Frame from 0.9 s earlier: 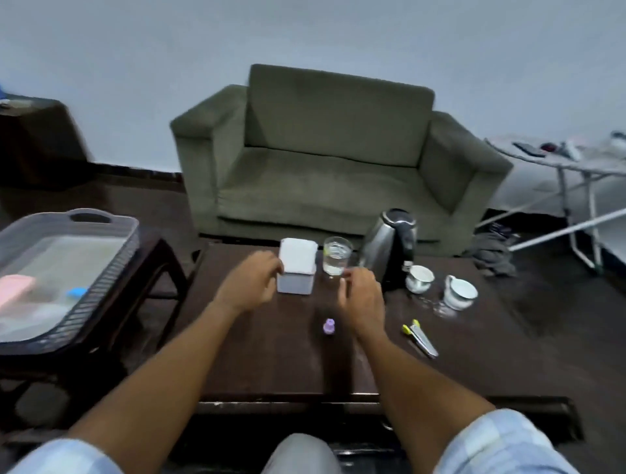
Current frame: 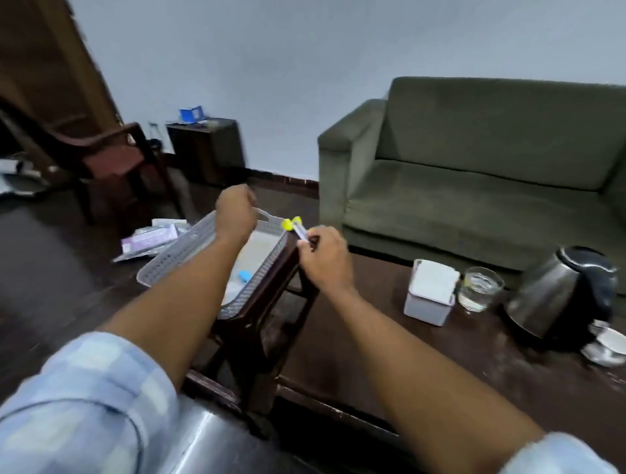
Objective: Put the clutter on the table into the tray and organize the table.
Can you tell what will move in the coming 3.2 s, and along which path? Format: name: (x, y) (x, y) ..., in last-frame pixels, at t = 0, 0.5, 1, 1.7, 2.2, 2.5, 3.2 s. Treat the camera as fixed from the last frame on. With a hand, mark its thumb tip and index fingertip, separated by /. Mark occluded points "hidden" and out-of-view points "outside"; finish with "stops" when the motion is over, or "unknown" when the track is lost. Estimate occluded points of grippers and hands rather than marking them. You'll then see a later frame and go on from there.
yellow-tipped metal tongs: (298, 231) (230, 275) (235, 287) stops
white teacup: (608, 347) (608, 347) (608, 347) (623, 343) outside outside (230, 196)
white teacup: outside outside outside outside outside outside (276, 185)
left hand: (244, 208)/(251, 203) (206, 265)/(207, 259) (436, 296)/(451, 288) outside outside outside (240, 195)/(232, 198)
right hand: (304, 245)/(307, 241) (236, 269)/(251, 258) (574, 374)/(574, 360) outside outside outside (269, 198)/(276, 186)

